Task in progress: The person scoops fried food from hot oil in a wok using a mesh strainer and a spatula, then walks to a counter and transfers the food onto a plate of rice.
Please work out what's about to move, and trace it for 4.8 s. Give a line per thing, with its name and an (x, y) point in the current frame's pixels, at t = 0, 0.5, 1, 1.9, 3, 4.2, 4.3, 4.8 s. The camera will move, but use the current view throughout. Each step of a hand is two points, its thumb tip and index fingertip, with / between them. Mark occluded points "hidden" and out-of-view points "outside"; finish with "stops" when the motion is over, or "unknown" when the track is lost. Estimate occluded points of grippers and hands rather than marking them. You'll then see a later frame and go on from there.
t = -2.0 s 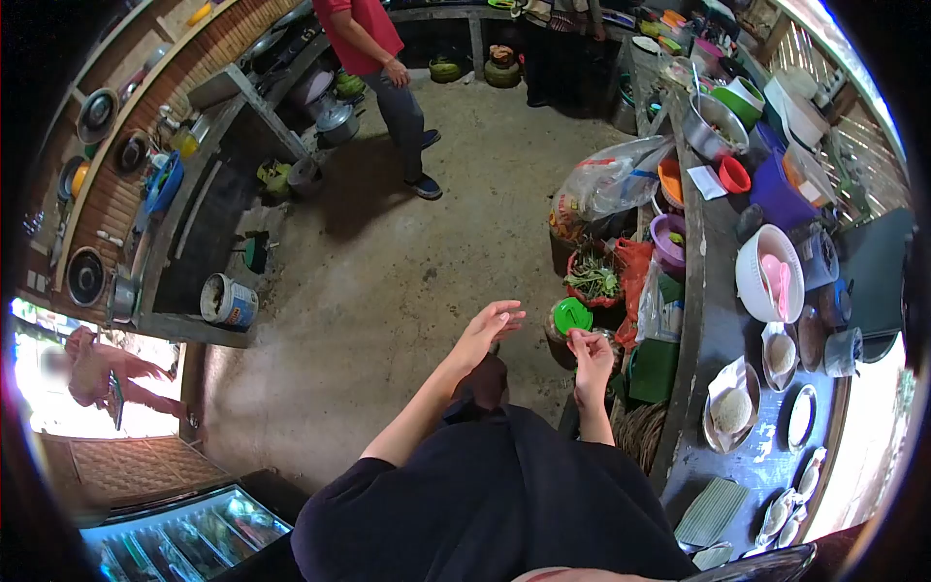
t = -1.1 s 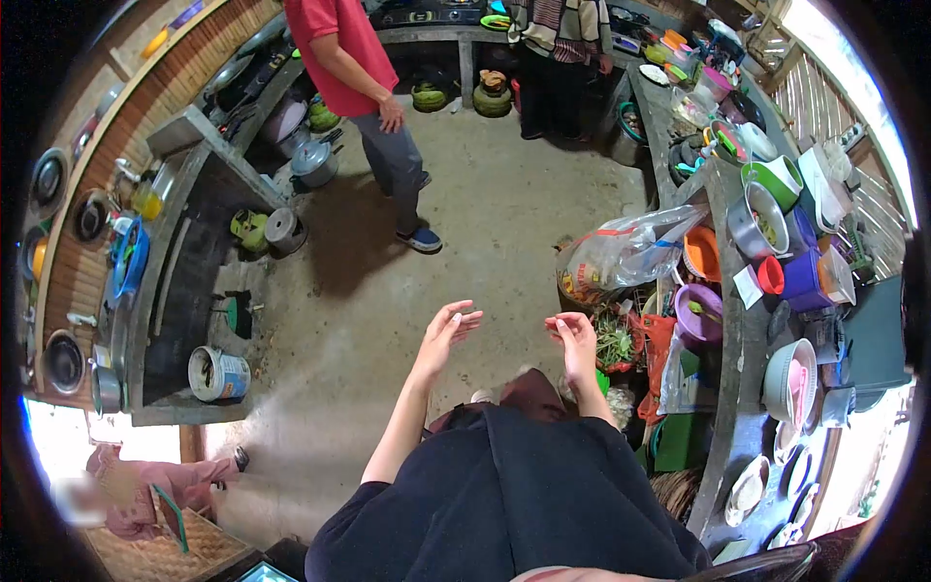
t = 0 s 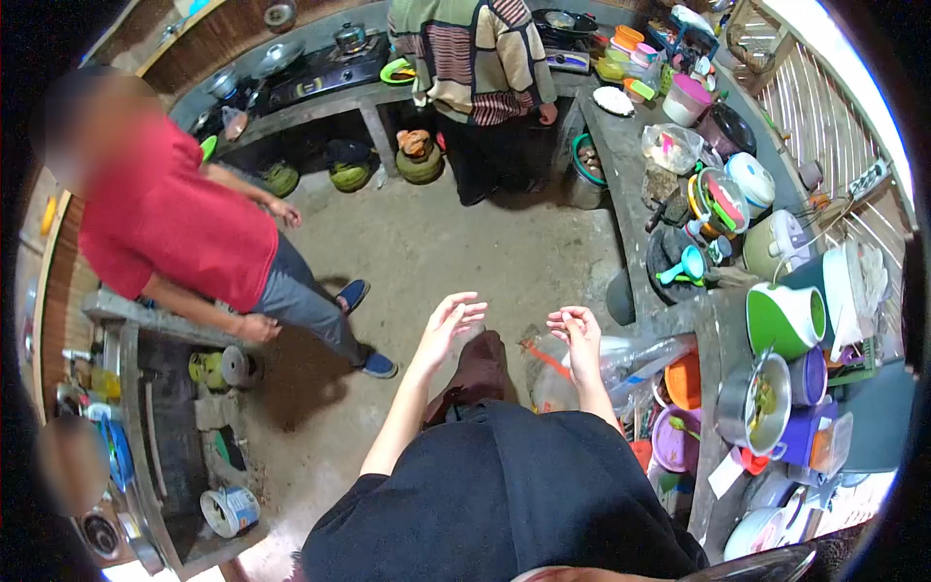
metal mesh strainer with long handle: (559, 20) (559, 20) (559, 20) (559, 20) (563, 15) outside stops
left hand: (462, 299)/(475, 292) (481, 140)/(493, 143) (558, 91)/(561, 91) (587, 41)/(587, 43) (555, 25)/(556, 27) (555, 13)/(559, 17) stops
right hand: (567, 309)/(564, 306) (571, 170)/(569, 169) (612, 116)/(609, 115) (624, 66)/(623, 66) (592, 37)/(591, 37) (575, 26)/(576, 29) stops

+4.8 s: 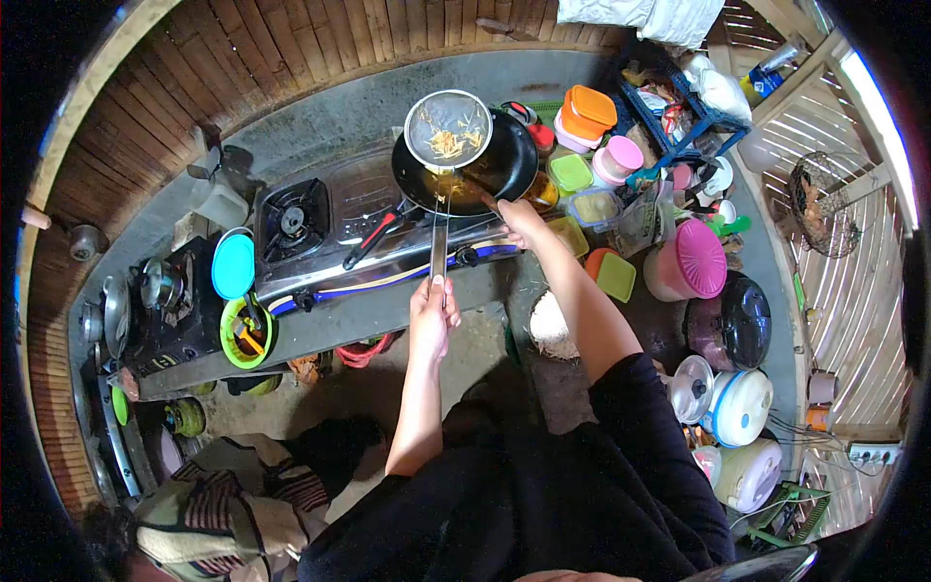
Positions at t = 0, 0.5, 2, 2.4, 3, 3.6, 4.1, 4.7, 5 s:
metal mesh strainer with long handle: (447, 138) (439, 136) (483, 134) (463, 111) (455, 96) (451, 110) (450, 149) (474, 136) (474, 131)
metal spatula with wooden handle: (484, 195) (494, 188) (526, 198) (522, 189) (507, 190) (520, 193) (529, 183) (547, 186) (551, 185)
left hand: (436, 270)/(449, 286) (433, 268)/(444, 279) (444, 279)/(453, 293) (420, 244)/(427, 259) (400, 211)/(407, 226) (405, 208)/(411, 220) (445, 231)/(457, 227) (447, 194)/(451, 192) (451, 202)/(457, 201)
right hand: (501, 201)/(503, 214) (505, 206)/(522, 198) (556, 260)/(565, 250) (544, 251)/(555, 245) (518, 240)/(531, 237) (528, 241)/(538, 242) (538, 237)/(545, 238) (553, 246)/(558, 248) (555, 245)/(560, 248)

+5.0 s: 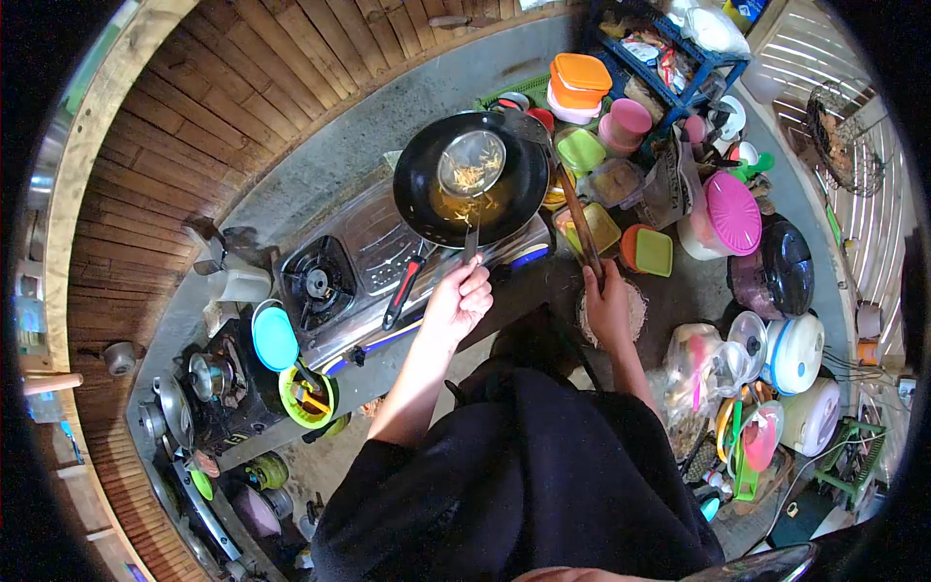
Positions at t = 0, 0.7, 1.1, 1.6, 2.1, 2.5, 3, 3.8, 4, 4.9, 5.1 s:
metal mesh strainer with long handle: (471, 170) (455, 165) (447, 172) (449, 171) (444, 174) (441, 176) (401, 173) (379, 170) (378, 171) (372, 181) (380, 175)
metal spatula with wooden handle: (569, 192) (509, 212) (512, 215) (511, 214) (496, 218) (523, 210) (540, 166) (533, 164) (535, 179) (504, 192) (514, 183)
left hand: (471, 255)/(478, 255) (460, 273)/(465, 276) stops
right hand: (589, 266)/(594, 265) (558, 273)/(569, 266) (559, 275)/(570, 267) (555, 271)/(568, 263) (544, 281)/(556, 271) (557, 269)/(571, 264) (570, 194)/(582, 195) (558, 187)/(574, 179) (562, 195)/(576, 186) (551, 223)/(563, 210) (559, 226)/(571, 214)

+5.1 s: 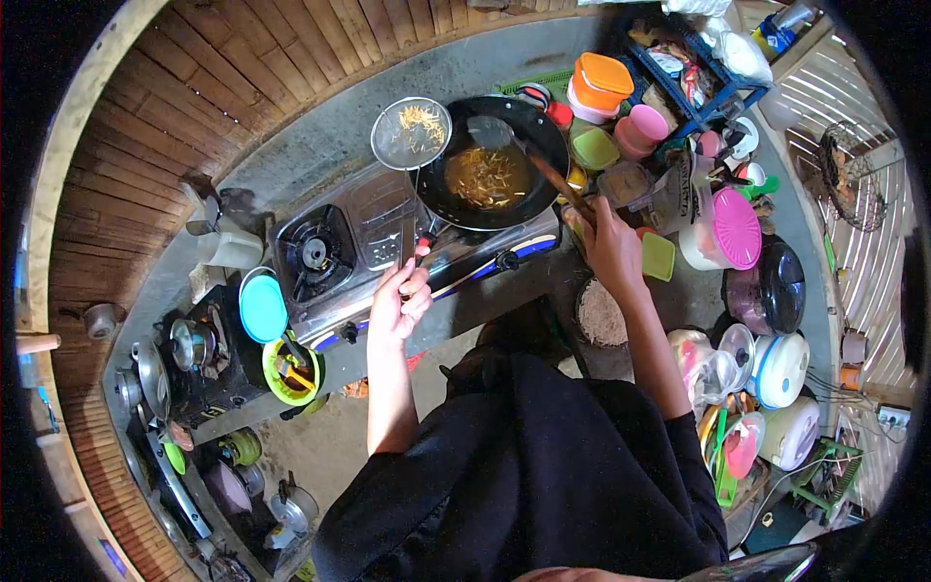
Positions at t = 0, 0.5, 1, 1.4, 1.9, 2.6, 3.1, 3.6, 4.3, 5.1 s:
metal mesh strainer with long handle: (412, 141) (432, 130) (444, 127) (454, 125) (457, 128) (453, 128) (476, 131) (471, 134) (474, 142) (478, 83)
metal spatula with wooden handle: (545, 169) (545, 191) (540, 193) (532, 189) (536, 197) (535, 205) (546, 209) (565, 199) (575, 207) (578, 204)
right hand: (585, 218)/(598, 207) (587, 233)/(596, 219) (584, 237)/(592, 217) (577, 243)/(588, 220) (573, 249)/(587, 230) (569, 260)/(583, 252) (576, 254)/(590, 242) (593, 259)/(608, 249) (599, 265)/(615, 257) (605, 264)/(619, 256)

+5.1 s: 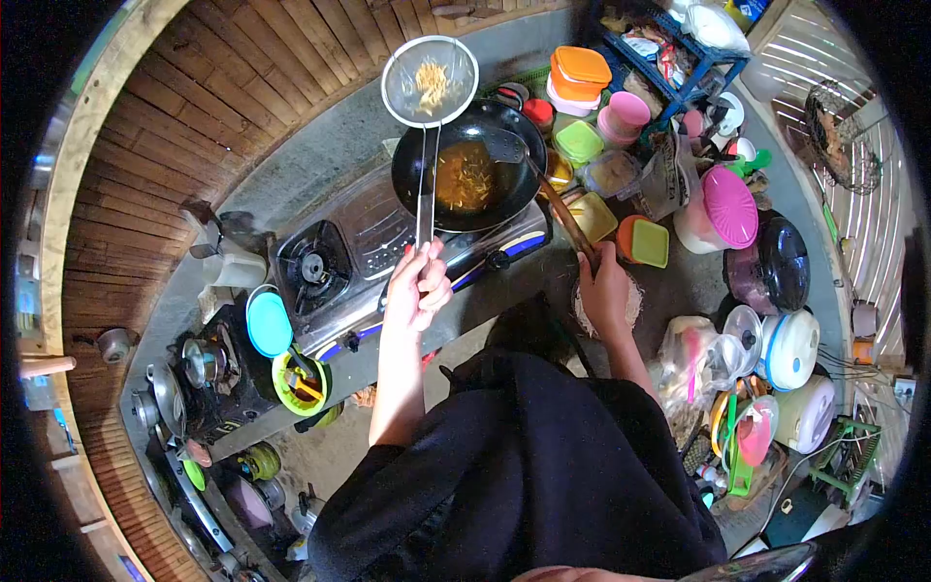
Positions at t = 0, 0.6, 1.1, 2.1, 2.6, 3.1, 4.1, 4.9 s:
metal mesh strainer with long handle: (429, 92) (445, 146) (461, 140) (465, 140) (480, 133) (476, 137) (474, 143) (464, 65)
metal spatula with wooden handle: (551, 196) (552, 201) (541, 219) (472, 214) (475, 209) (471, 213) (474, 212) (471, 205)
left hand: (424, 243)/(432, 251) (435, 252)/(443, 261) (447, 254)/(454, 263) (449, 264)/(455, 268) (452, 260)/(458, 271) (453, 261)/(459, 270) (456, 257)/(465, 262) (438, 236)/(447, 244)
right hand: (584, 253)/(598, 245) (584, 256)/(598, 245) (572, 268)/(586, 258) (513, 253)/(525, 240) (510, 246)/(524, 232) stops

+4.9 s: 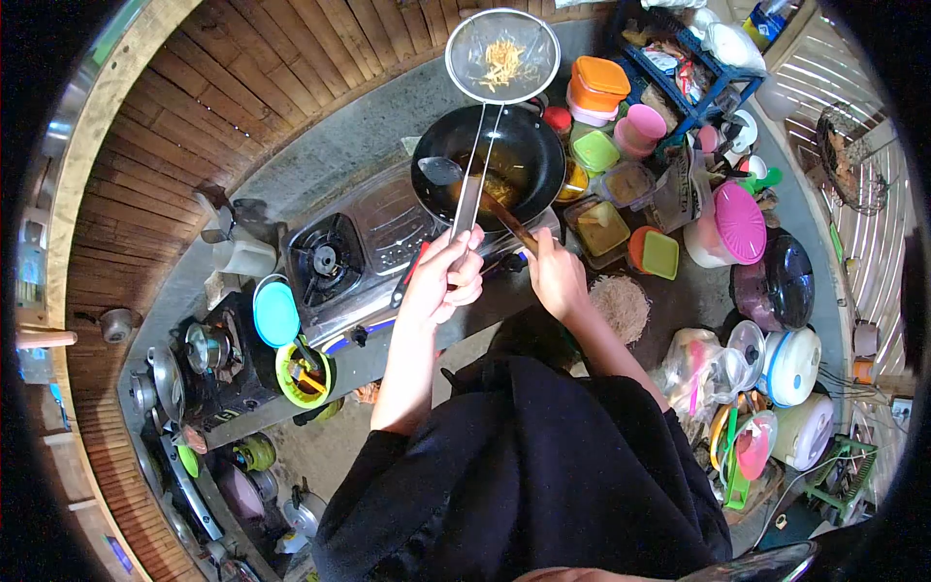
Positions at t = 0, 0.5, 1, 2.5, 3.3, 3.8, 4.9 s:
metal mesh strainer with long handle: (500, 67) (495, 104) (498, 116) (515, 111) (484, 70) (467, 36) (484, 48)
metal spatula with wooden handle: (493, 205) (495, 204) (497, 205) (512, 203) (510, 207) (495, 219) (498, 224)
left hand: (464, 232)/(473, 241) (468, 237)/(478, 246) (479, 246)/(489, 252) (486, 256)/(492, 266) (451, 252)/(464, 264) (435, 220)/(450, 236) (454, 218)/(469, 231)
right hand: (529, 248)/(543, 240) (531, 245)/(544, 235) (533, 243)/(544, 233) (543, 242)/(555, 231) (543, 251)/(553, 238) (539, 269)/(549, 258) (539, 272)/(550, 262)

